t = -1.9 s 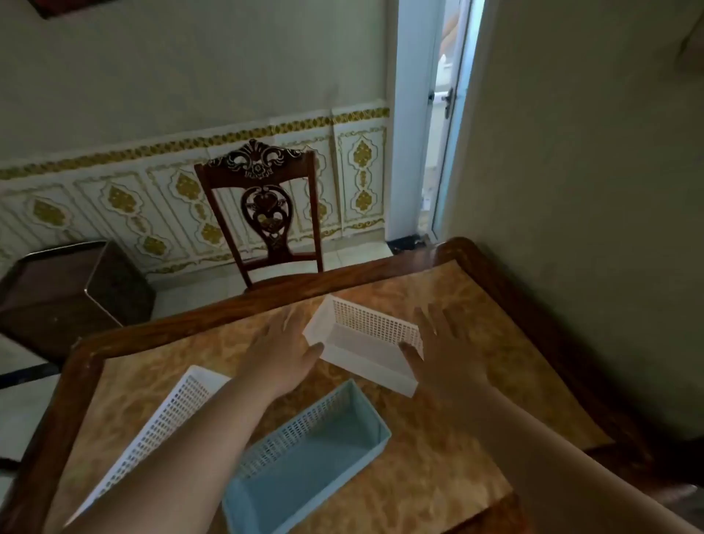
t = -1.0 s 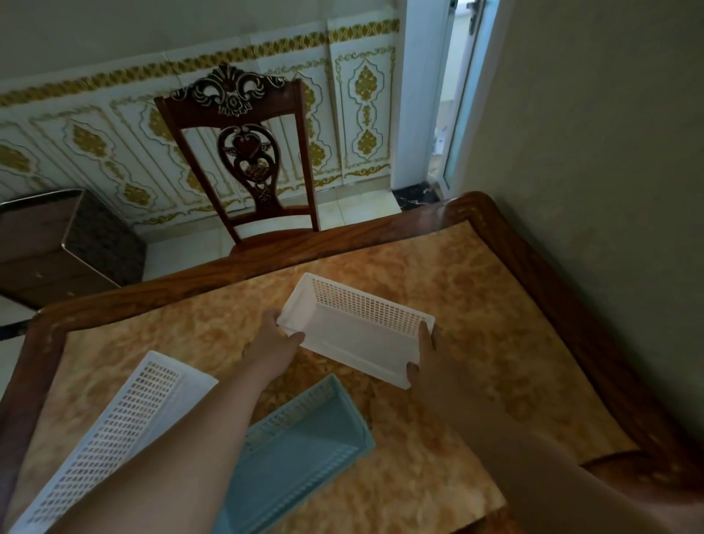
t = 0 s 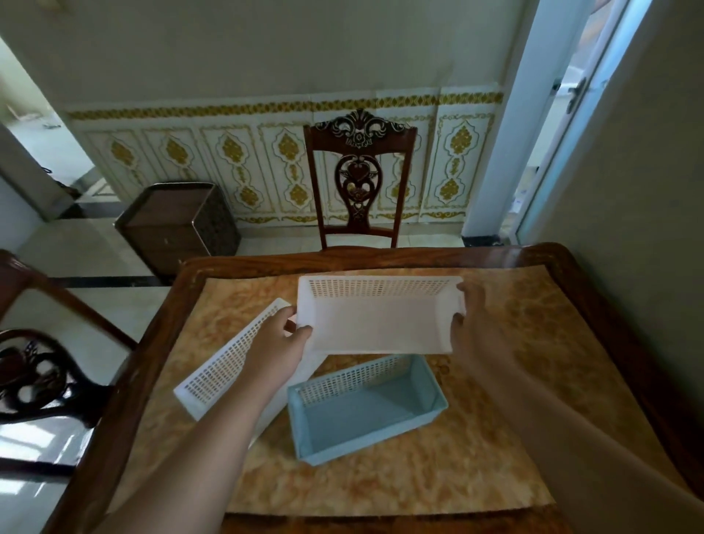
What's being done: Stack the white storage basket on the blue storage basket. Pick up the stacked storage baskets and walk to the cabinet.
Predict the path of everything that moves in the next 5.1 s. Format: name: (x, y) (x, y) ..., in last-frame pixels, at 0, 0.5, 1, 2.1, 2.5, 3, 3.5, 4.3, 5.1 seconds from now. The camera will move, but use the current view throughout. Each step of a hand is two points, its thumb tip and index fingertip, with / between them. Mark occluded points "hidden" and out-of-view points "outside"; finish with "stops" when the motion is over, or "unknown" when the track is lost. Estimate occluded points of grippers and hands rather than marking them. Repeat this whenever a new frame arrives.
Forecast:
white perforated storage basket: (380, 315) (357, 365) (365, 386) (379, 355) (319, 321) (249, 344) (248, 364) (252, 365) (163, 402)
blue storage basket: (365, 406) (365, 406) (365, 406) (386, 389) (329, 343) (265, 362) (264, 381) (267, 383) hidden
white perforated storage basket: (242, 371) (242, 371) (242, 371) (242, 371) (242, 371) (242, 371) (242, 371) (270, 395) (195, 434)
left hand: (310, 323)/(304, 307) (277, 377)/(279, 371) (292, 398)/(291, 387) (305, 375)/(309, 371) (242, 359)/(247, 350) (179, 406)/(183, 390) (179, 418)/(185, 404) (184, 403)/(188, 394) (55, 456)/(60, 442)
right hand: (460, 314)/(463, 283) (437, 337)/(427, 318) (439, 357)/(439, 338) (452, 321)/(453, 311) (392, 275)/(397, 261) (316, 292)/(316, 277) (309, 313)/(307, 298) (314, 324)/(315, 310) (254, 359)/(259, 338)

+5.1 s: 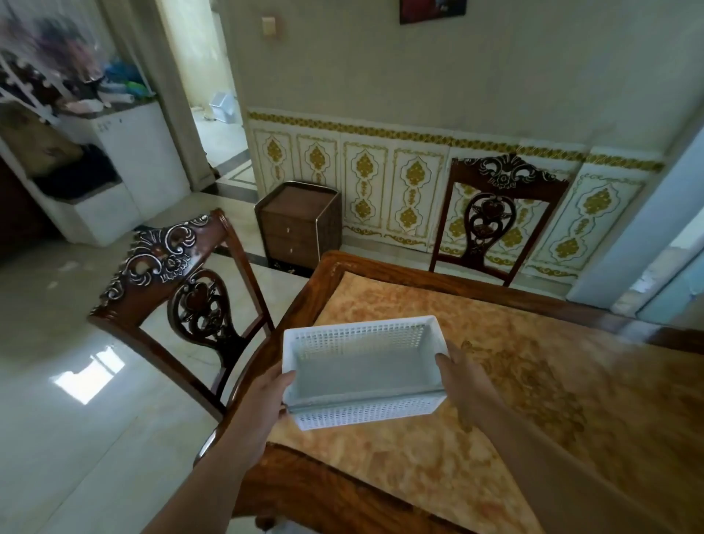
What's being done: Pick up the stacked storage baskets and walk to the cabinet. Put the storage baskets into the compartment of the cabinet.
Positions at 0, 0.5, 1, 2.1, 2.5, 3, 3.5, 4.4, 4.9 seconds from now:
white perforated storage basket: (364, 361) (309, 362) (164, 509) hidden hidden hidden hidden hidden hidden
white perforated storage basket: (366, 399) (330, 422) outside hidden hidden hidden hidden hidden hidden
left hand: (294, 374)/(299, 365) (223, 401)/(224, 393) outside unknown
right hand: (442, 351)/(439, 335) (393, 325)/(385, 310) (277, 398)/(264, 388) unknown

